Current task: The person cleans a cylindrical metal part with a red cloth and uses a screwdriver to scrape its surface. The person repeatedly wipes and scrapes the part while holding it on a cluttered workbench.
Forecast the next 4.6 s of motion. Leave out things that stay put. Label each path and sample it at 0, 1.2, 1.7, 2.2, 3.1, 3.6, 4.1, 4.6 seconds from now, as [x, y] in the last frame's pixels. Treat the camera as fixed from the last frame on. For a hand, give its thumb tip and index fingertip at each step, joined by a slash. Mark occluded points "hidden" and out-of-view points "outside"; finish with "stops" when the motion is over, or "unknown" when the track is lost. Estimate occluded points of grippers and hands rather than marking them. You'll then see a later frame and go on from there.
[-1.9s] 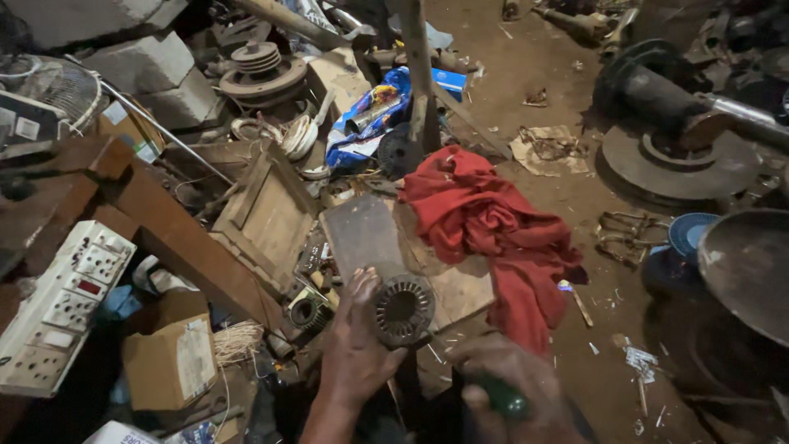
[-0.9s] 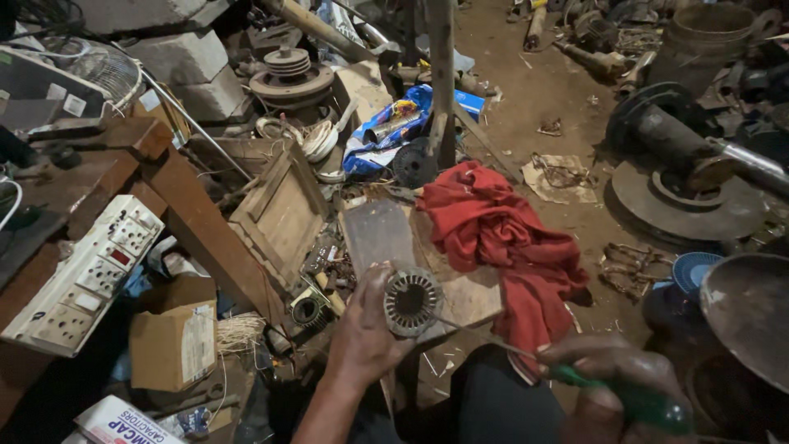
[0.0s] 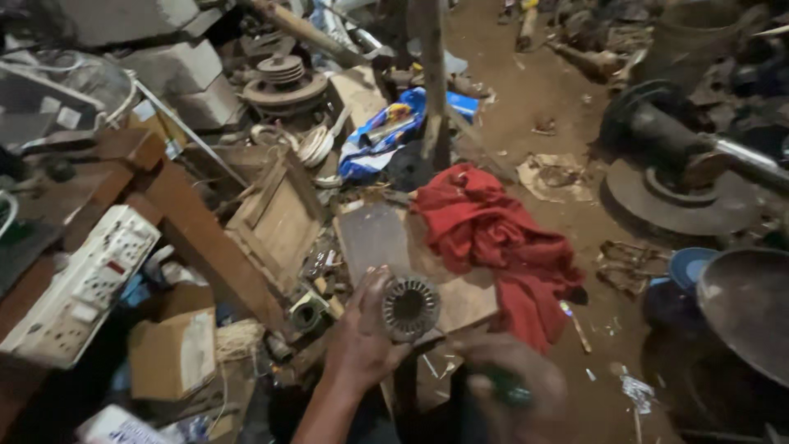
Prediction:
slotted cylindrical metal stator: [409, 307] [413, 307] [410, 310] [373, 291] [369, 310] stops
green-handled screwdriver: [486, 374] [556, 361] [521, 335] [543, 308] [427, 297] stops
red cloth: [496, 241] [496, 241] [496, 241] [496, 241] [496, 241] [533, 231] [551, 183] [546, 197]
left hand: [411, 340]/[387, 270] [424, 338]/[393, 273] [423, 326]/[392, 265] [400, 312]/[343, 280] [375, 346]/[322, 303] [463, 292]/[457, 269] [521, 122]/[498, 96] [512, 145]/[512, 146]
right hand: [480, 365]/[483, 339] [636, 415]/[610, 366] [538, 340]/[538, 298] [594, 320]/[586, 301] [447, 323]/[438, 277] [534, 201]/[537, 174] [484, 275]/[485, 239] [567, 201]/[554, 172]

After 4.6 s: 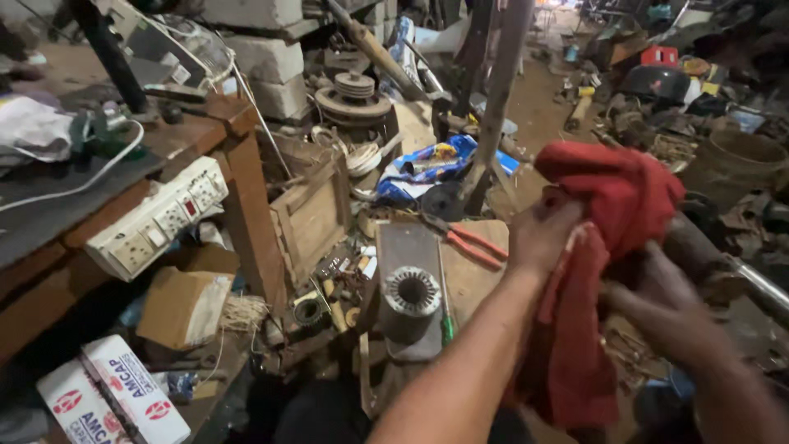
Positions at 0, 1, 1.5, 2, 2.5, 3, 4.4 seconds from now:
red cloth: [598, 253] [555, 197] [419, 278] [388, 305] [454, 249] [420, 269] [502, 233]
left hand: [582, 199]/[578, 201] [424, 324]/[368, 278] [433, 329]/[395, 283] [438, 331]/[405, 286] [442, 327]/[393, 277] [439, 321]/[396, 280] [458, 251]/[447, 239]
right hand: [615, 262]/[607, 235] [511, 231]/[522, 206] [432, 249]/[439, 241] [405, 278]/[399, 233] [468, 254]/[486, 234] [427, 266]/[446, 231] [511, 223]/[537, 206]

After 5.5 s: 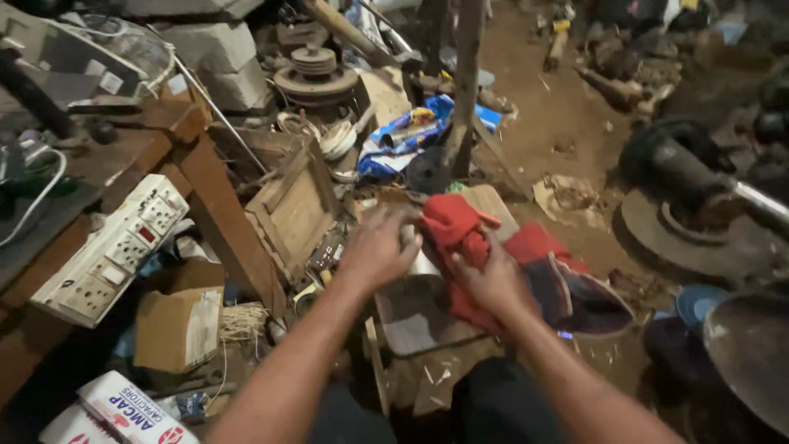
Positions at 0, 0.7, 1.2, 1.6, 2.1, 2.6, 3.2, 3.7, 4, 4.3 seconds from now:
slotted cylindrical metal stator: [419, 255] [420, 283] [416, 281] [427, 281] [429, 294] [431, 299] [417, 291] [419, 289] [419, 280] [424, 312]
red cloth: [493, 261] [497, 263] [482, 240] [480, 198] [476, 244] stops
left hand: [416, 244]/[405, 219] [411, 262]/[405, 252] [430, 317]/[382, 246] [431, 286]/[420, 262] [442, 281]/[446, 270] [440, 275]/[436, 260] [389, 256]/[383, 241] [419, 298]/[385, 252] [439, 314]/[398, 251] [444, 338]/[397, 276]
right hand: [455, 257]/[480, 224] [468, 252]/[501, 234] [476, 238]/[499, 207] [470, 197]/[508, 163] [543, 349]/[556, 303] [526, 383]/[532, 347] [518, 376]/[527, 340] [518, 384]/[522, 355] [518, 389]/[525, 354] [512, 389]/[517, 361]

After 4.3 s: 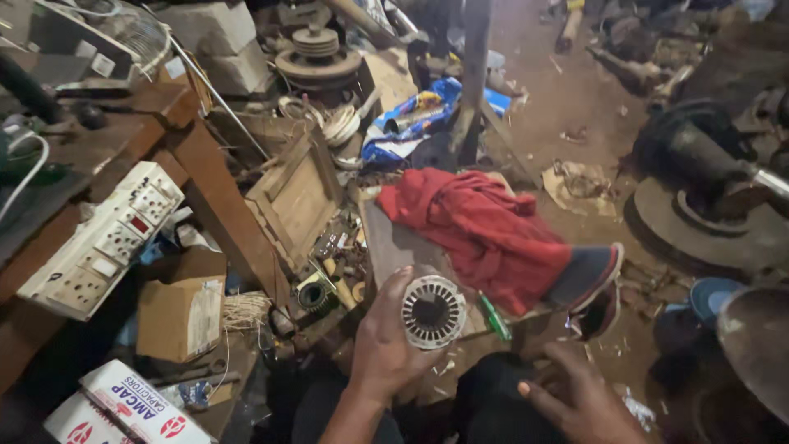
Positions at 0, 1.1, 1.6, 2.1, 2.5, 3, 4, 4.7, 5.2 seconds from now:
slotted cylindrical metal stator: [432, 312] [436, 321] [431, 314] [433, 304] [455, 313] [437, 302] [425, 289] [425, 277] [422, 282]
red cloth: [483, 234] [483, 234] [483, 234] [483, 234] [483, 234] [474, 232] [482, 221] [497, 226] [503, 215]
left hand: [452, 339]/[402, 273] [413, 326]/[408, 294] [453, 333]/[402, 283] [454, 324]/[407, 271] [434, 320]/[431, 280] [447, 331]/[412, 265] [445, 296]/[396, 249] [445, 307]/[401, 250] [448, 313]/[400, 252]
right hand: [523, 390]/[528, 359] [421, 351]/[423, 325] [474, 331]/[479, 323] [540, 345]/[529, 327] [485, 342]/[475, 324] [524, 290]/[525, 227] [421, 255]/[424, 229] [533, 223]/[524, 193] [414, 189]/[416, 183]

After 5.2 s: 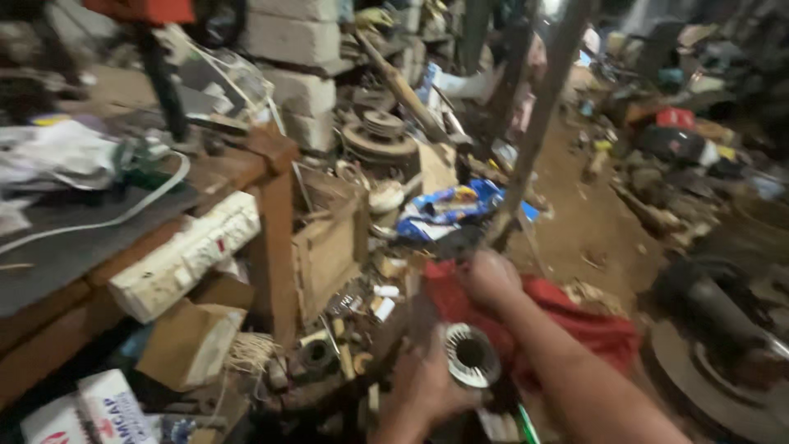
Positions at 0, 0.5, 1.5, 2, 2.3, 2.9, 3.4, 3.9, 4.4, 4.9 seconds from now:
slotted cylindrical metal stator: [470, 358] [473, 357] [469, 381] [470, 377] [471, 374] [472, 370] [473, 368] [475, 366] [476, 374] [492, 360]
red cloth: [536, 314] [544, 321] [518, 339] [532, 326] [500, 307] [503, 318] [520, 323] [535, 319] [516, 327] [524, 323]
left hand: [489, 395]/[451, 323] [487, 397]/[443, 321] [491, 384]/[469, 330] [489, 377]/[458, 320] [451, 361]/[444, 323] [440, 349]/[438, 355] [486, 382]/[461, 330] [483, 368]/[463, 319] [505, 388]/[480, 333] [495, 392]/[470, 332]
right hand: [465, 269]/[465, 264] [522, 265]/[515, 259] [489, 408]/[487, 377] [470, 372]/[472, 368] [504, 407]/[492, 375] [525, 414]/[490, 379] [475, 360]/[476, 354] [508, 417]/[493, 382] [525, 412]/[490, 363] [541, 345]/[538, 336]

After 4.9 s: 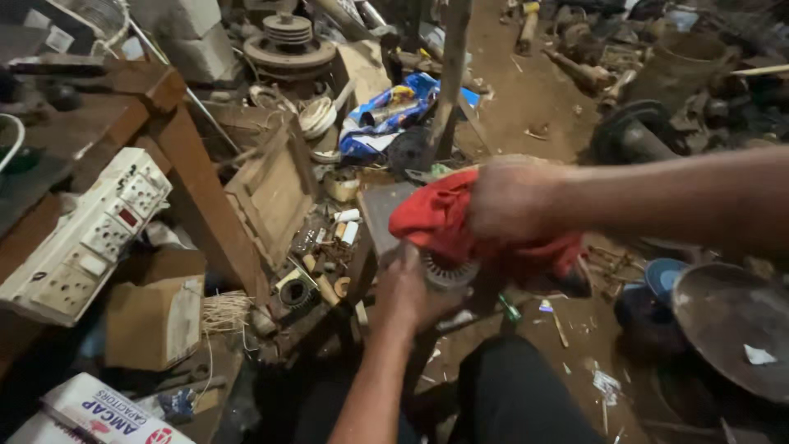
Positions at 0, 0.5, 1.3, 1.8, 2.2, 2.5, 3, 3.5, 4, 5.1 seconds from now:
slotted cylindrical metal stator: [449, 271] [438, 274] [437, 269] [411, 264] [410, 249] [420, 233] [436, 239] [408, 241] [401, 246] hidden
red cloth: [475, 224] [506, 219] [529, 218] [529, 218] [529, 218] [529, 218] [529, 218] [529, 218] [529, 218] [445, 216]
left hand: [457, 300]/[422, 250] [461, 303]/[419, 247] [460, 297]/[413, 241] [445, 249]/[401, 226] [432, 233]/[408, 230] [433, 217]/[392, 194] [429, 248]/[429, 182] [410, 244]/[394, 229] [399, 256]/[375, 212] [419, 260]/[373, 236]
right hand: [493, 243]/[489, 235] [521, 260]/[507, 234] [535, 299]/[533, 284] [525, 303]/[523, 284] [525, 297]/[524, 279] [525, 302]/[522, 285] [521, 306]/[521, 289] [530, 310]/[527, 293] [538, 277]/[537, 265] [407, 280]/[403, 252]

